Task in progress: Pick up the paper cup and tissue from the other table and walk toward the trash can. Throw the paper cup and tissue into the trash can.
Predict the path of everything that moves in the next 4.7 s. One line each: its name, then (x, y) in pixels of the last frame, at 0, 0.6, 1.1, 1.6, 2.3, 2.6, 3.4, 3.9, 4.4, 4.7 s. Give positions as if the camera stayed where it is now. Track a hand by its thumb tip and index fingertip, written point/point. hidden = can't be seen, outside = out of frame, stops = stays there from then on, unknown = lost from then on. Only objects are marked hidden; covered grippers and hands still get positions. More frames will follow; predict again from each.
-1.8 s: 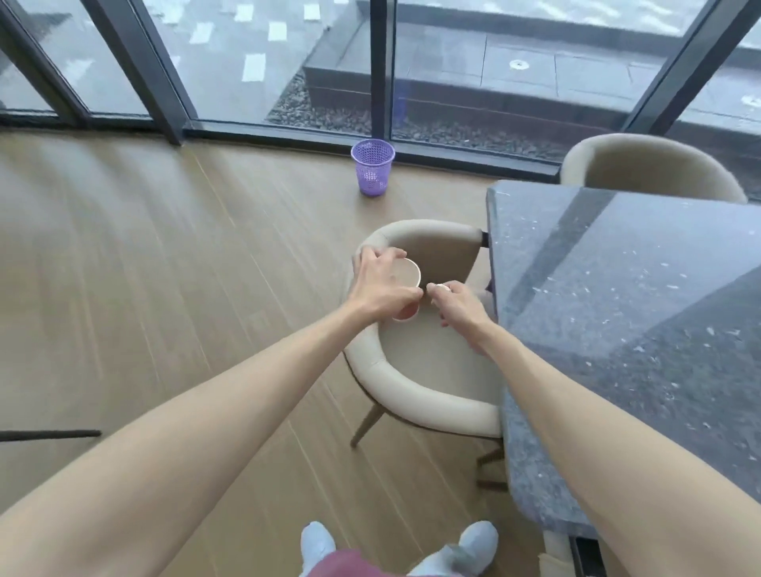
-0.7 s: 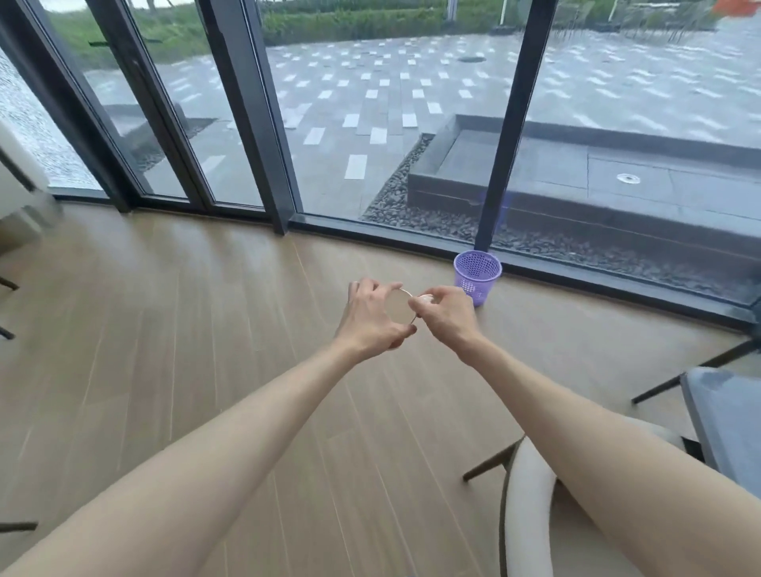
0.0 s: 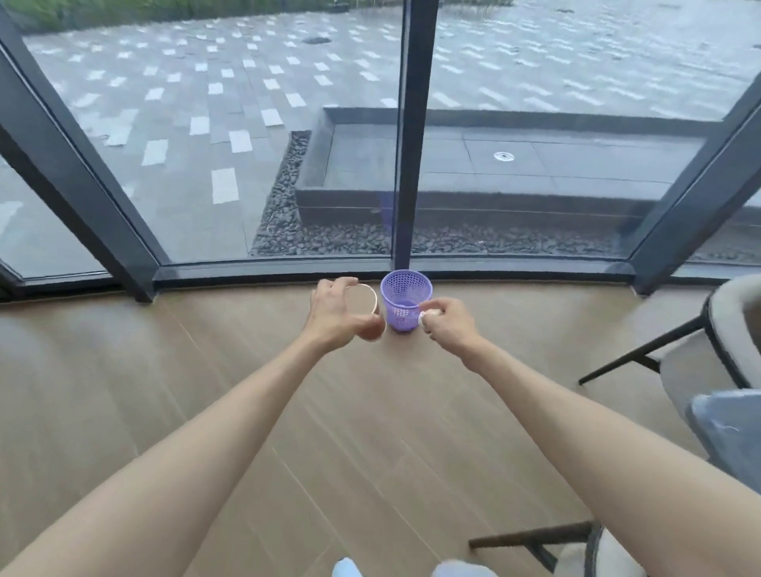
red paper cup: (364, 307) (383, 212) (402, 194) (398, 217) (403, 288) (404, 299) stops
crumpled white tissue: (428, 315) (433, 230) (432, 215) (425, 236) (416, 299) stops
left hand: (380, 316)/(358, 281) (396, 224)/(378, 204) (411, 202)/(398, 191) (405, 221)/(394, 215) (406, 294)/(399, 284) (408, 304)/(400, 294) (402, 287)/(400, 283) (410, 192)/(411, 197) (392, 131)/(394, 134) (378, 129)/(381, 130)
right hand: (423, 319)/(414, 310) (430, 228)/(433, 230) (428, 203)/(431, 207) (422, 225)/(425, 229) (414, 292)/(416, 292) (412, 296)/(415, 296) (415, 287)/(419, 287) (410, 192)/(410, 196) (394, 128)/(391, 135) (380, 130)/(376, 135)

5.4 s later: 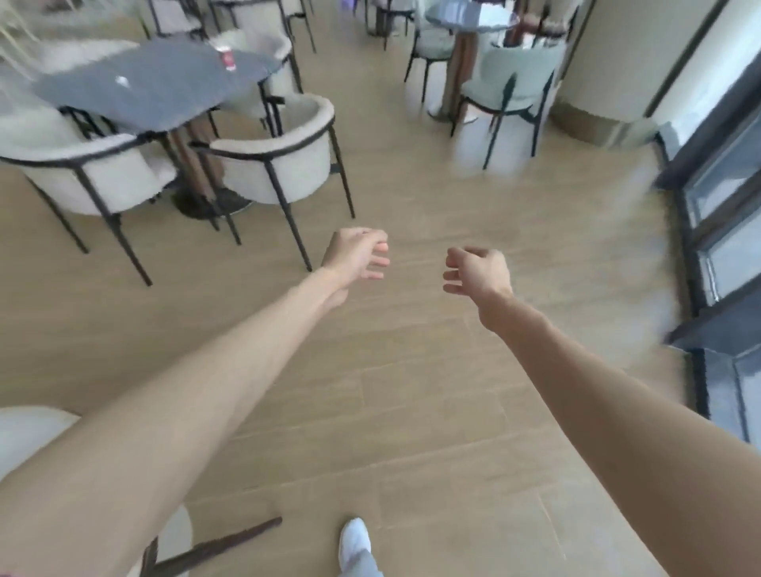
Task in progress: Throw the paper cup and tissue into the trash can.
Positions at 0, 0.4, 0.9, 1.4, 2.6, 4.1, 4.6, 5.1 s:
left hand: (389, 239)/(392, 240) (178, 166)/(183, 168) (192, 101)/(191, 103) (176, 66)/(178, 67) (128, 35)/(127, 37) (121, 57)/(121, 59) (130, 85)/(129, 85) (154, 86)/(155, 86)
right hand: (454, 259)/(447, 263) (245, 161)/(242, 165) (250, 92)/(241, 93) (217, 48)/(211, 46) (147, 34)/(145, 35) (159, 58)/(160, 61) (159, 67)/(161, 72) (167, 61)/(164, 62)

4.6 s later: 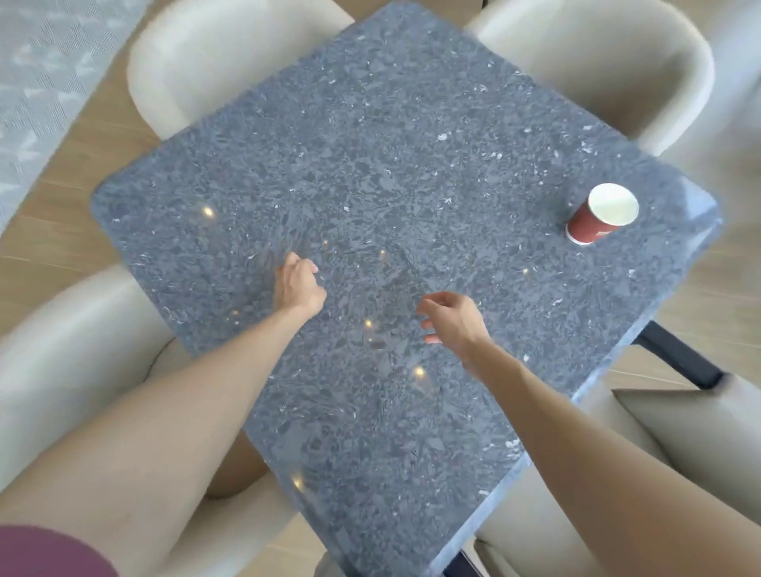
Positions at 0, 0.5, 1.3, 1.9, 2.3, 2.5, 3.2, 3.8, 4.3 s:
red paper cup: (602, 214) (602, 214) (602, 214) (527, 301) (615, 391) (720, 533) hidden hidden hidden
crumpled white tissue: hidden hidden (513, 274) (499, 266) (608, 355) (741, 494) hidden hidden hidden
left hand: (316, 287)/(313, 270) (378, 303)/(379, 297) (518, 278)/(517, 275) (513, 274)/(515, 267) (622, 383)/(637, 371) (756, 535)/outside unknown
right hand: (421, 305)/(417, 304) (452, 295)/(445, 299) (567, 214)/(619, 170) (516, 318)/(547, 277) (605, 404)/(679, 382) (740, 565)/outside unknown

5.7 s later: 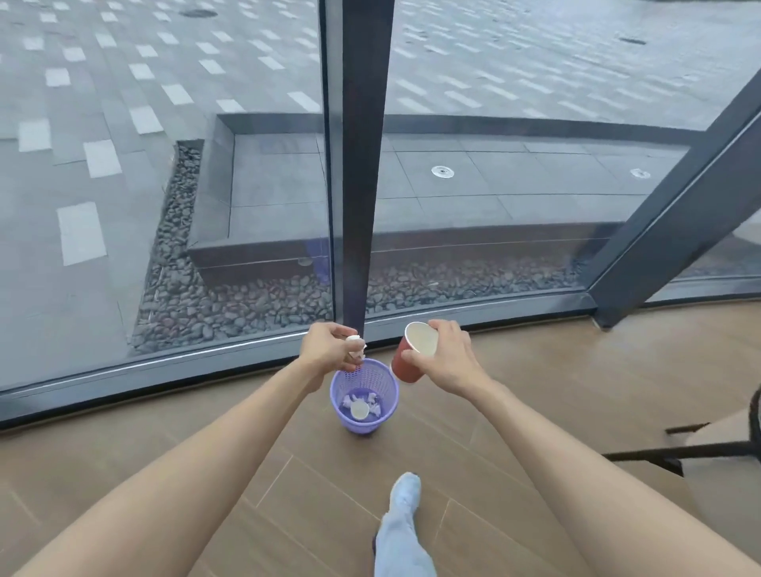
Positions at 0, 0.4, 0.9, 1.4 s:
red paper cup: (414, 351) (413, 307) (385, 372) (367, 400)
crumpled white tissue: (354, 343) (360, 307) (353, 355) (355, 389)
left hand: (363, 347)/(356, 339) (363, 313)/(361, 309) (356, 356)/(355, 355) (356, 390)/(353, 387)
right hand: (402, 352)/(430, 324) (412, 309)/(423, 290) (376, 376)/(397, 368) (359, 408)/(375, 391)

